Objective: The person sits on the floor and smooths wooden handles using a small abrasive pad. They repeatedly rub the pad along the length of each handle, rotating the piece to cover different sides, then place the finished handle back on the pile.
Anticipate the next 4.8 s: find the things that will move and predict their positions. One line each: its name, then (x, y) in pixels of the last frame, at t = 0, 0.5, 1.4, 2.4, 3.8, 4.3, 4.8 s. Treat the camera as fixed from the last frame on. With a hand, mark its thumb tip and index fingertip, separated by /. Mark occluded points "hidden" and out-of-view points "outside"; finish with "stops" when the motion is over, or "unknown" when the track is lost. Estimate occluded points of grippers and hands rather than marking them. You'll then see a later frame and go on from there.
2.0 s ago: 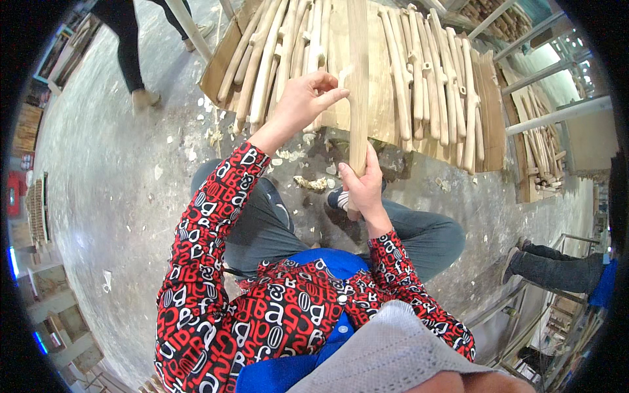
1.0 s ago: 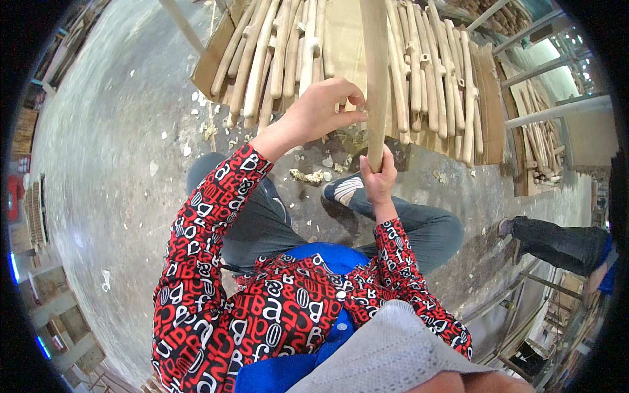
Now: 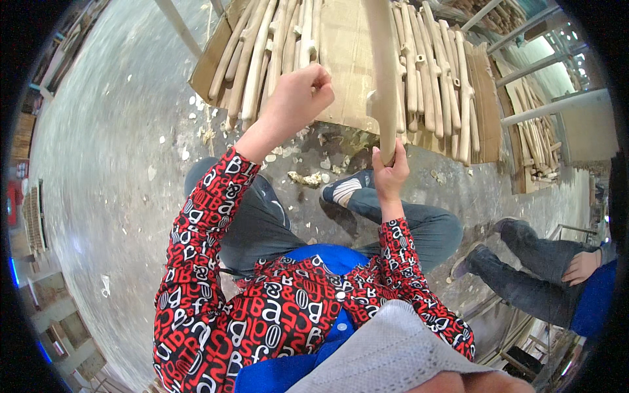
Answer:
wooden handle with side knob: (385, 74) (387, 67) (395, 69) (353, 72) (377, 110) (364, 128) (370, 132)
left hand: (333, 91)/(326, 84) (370, 96)/(366, 89) (370, 92)/(367, 95) (352, 101)/(346, 97) (372, 106)/(362, 85) (345, 103)/(356, 95) (354, 108)/(349, 100)
right hand: (375, 147)/(392, 135) (380, 144)/(397, 135) (366, 148)/(380, 136) (379, 150)/(390, 136) (364, 152)/(358, 141) (362, 151)/(351, 143) (368, 148)/(357, 139)

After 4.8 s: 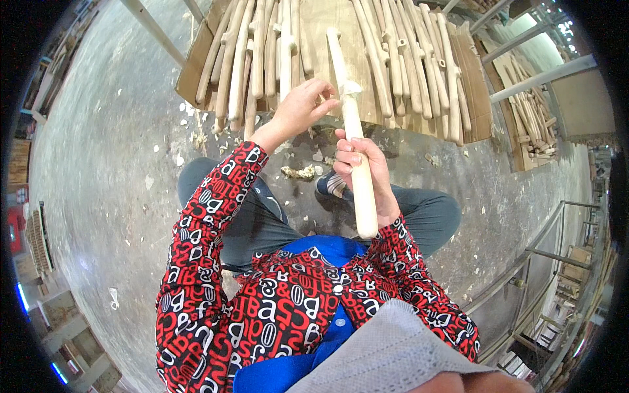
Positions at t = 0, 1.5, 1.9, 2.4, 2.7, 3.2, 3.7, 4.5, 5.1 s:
wooden handle with side knob: (353, 123) (326, 140) (327, 135) (334, 137) (341, 137) (340, 139) (336, 136) stops
left hand: (336, 101)/(331, 94) (322, 113)/(320, 110) (323, 118)/(323, 119) (318, 118)/(324, 107) (321, 114)/(325, 111) (317, 119)/(324, 111) (327, 110)/(325, 104) (316, 116)/(305, 118) (317, 115)/(312, 115)
right hand: (353, 139)/(341, 132) (318, 159)/(315, 151) (314, 161)/(320, 155) (326, 165)/(333, 147) (335, 164)/(349, 136) (333, 167)/(349, 137) (328, 165)/(345, 136) (324, 176)/(340, 143) (326, 177)/(342, 143)

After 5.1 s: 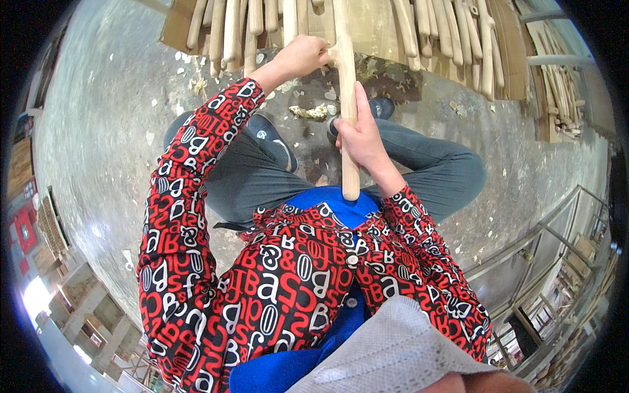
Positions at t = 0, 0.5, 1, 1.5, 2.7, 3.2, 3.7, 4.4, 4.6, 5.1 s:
wooden handle with side knob: (347, 79) (346, 79) (351, 77) (348, 78) (355, 78) (368, 78) (362, 83) (365, 81) (362, 80) (360, 83)
left hand: (329, 52)/(322, 52) (328, 54)/(318, 59) (326, 42)/(319, 43) (330, 58)/(321, 64) (331, 41)/(323, 38) (344, 47)/(335, 50) (351, 56)/(344, 51) (335, 31)/(342, 34) (351, 55)/(355, 52) (354, 65)/(351, 63)
right hand: (339, 124)/(359, 85) (336, 123)/(358, 85) (342, 123)/(363, 88) (339, 123)/(360, 84) (347, 122)/(366, 87) (379, 122)/(359, 100) (365, 127)/(345, 107) (376, 127)/(350, 108) (371, 127)/(346, 108) (365, 129)/(342, 112)

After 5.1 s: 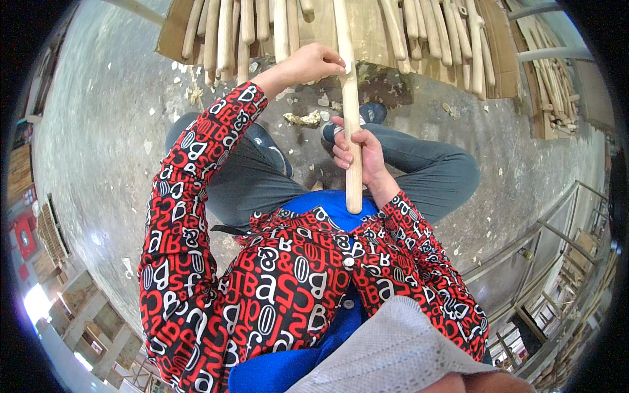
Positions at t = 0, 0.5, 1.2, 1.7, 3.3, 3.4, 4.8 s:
wooden handle with side knob: (350, 88) (351, 90) (348, 90) (349, 89) (363, 89) (362, 88) (359, 81)
left hand: (343, 71)/(341, 69) (354, 52)/(353, 62) (336, 66)/(347, 62) (339, 68)/(341, 63) (329, 57)/(326, 56) (331, 61)/(331, 60) (351, 62)/(346, 58)
right hand: (356, 134)/(333, 118) (351, 136)/(333, 122) (354, 133)/(331, 122) (353, 133)/(332, 123) (374, 127)/(350, 115) (375, 127)/(350, 114) (373, 118)/(341, 106)

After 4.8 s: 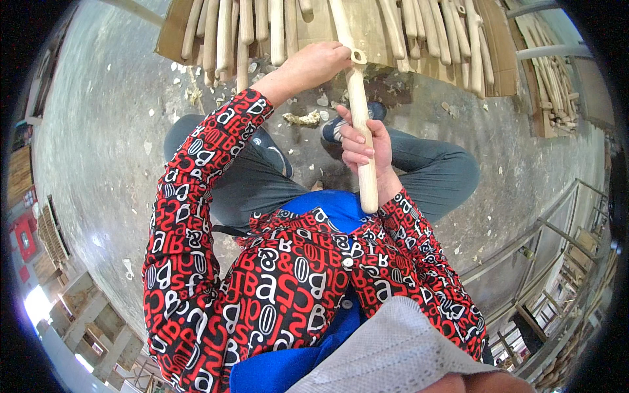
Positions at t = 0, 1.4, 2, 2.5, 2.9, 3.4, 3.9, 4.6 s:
wooden handle with side knob: (356, 84) (345, 77) (333, 84) (341, 80) (463, 23) (482, 33) stops
pale wooden handle with side knob: (277, 24) (277, 24) (277, 24) (277, 24) (277, 24) (277, 24) (299, 1) (358, 60)
small crumpled yellowish wad: hidden hidden hidden hidden (205, 57) (208, 44) (236, 38) (303, 47)
left hand: (348, 63)/(343, 59) (324, 37)/(317, 36) (324, 66)/(316, 50) (317, 51)/(315, 48) (200, 14)/(208, 24) (207, 6)/(202, 12) outside/(230, 5) (314, 44)/(319, 29)
right hand: (370, 119)/(339, 107) (352, 111)/(331, 102) (324, 119)/(320, 110) (331, 121)/(331, 112) (465, 57)/(470, 47) (301, 18)/(301, 26) (340, 60)/(338, 58) (361, 153)/(360, 136)

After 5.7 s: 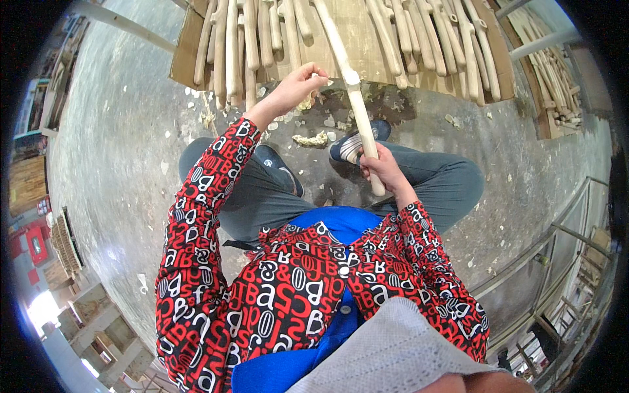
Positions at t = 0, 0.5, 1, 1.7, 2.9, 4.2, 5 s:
pale wooden handle with side knob: (354, 90) (358, 92) (358, 92) (364, 92) (353, 95) (346, 94) (334, 94)
left hand: (321, 81)/(326, 80) (337, 86)/(340, 90) (339, 83)/(347, 81) (347, 77)/(346, 76) (338, 91)/(337, 86) (342, 92)/(330, 85) (321, 86)/(317, 85)
right hand: (360, 160)/(360, 150) (358, 162)/(359, 153) (357, 163)/(357, 156) (360, 165)/(360, 156) (355, 158)/(360, 152) (342, 158)/(345, 148) (338, 165)/(352, 128)

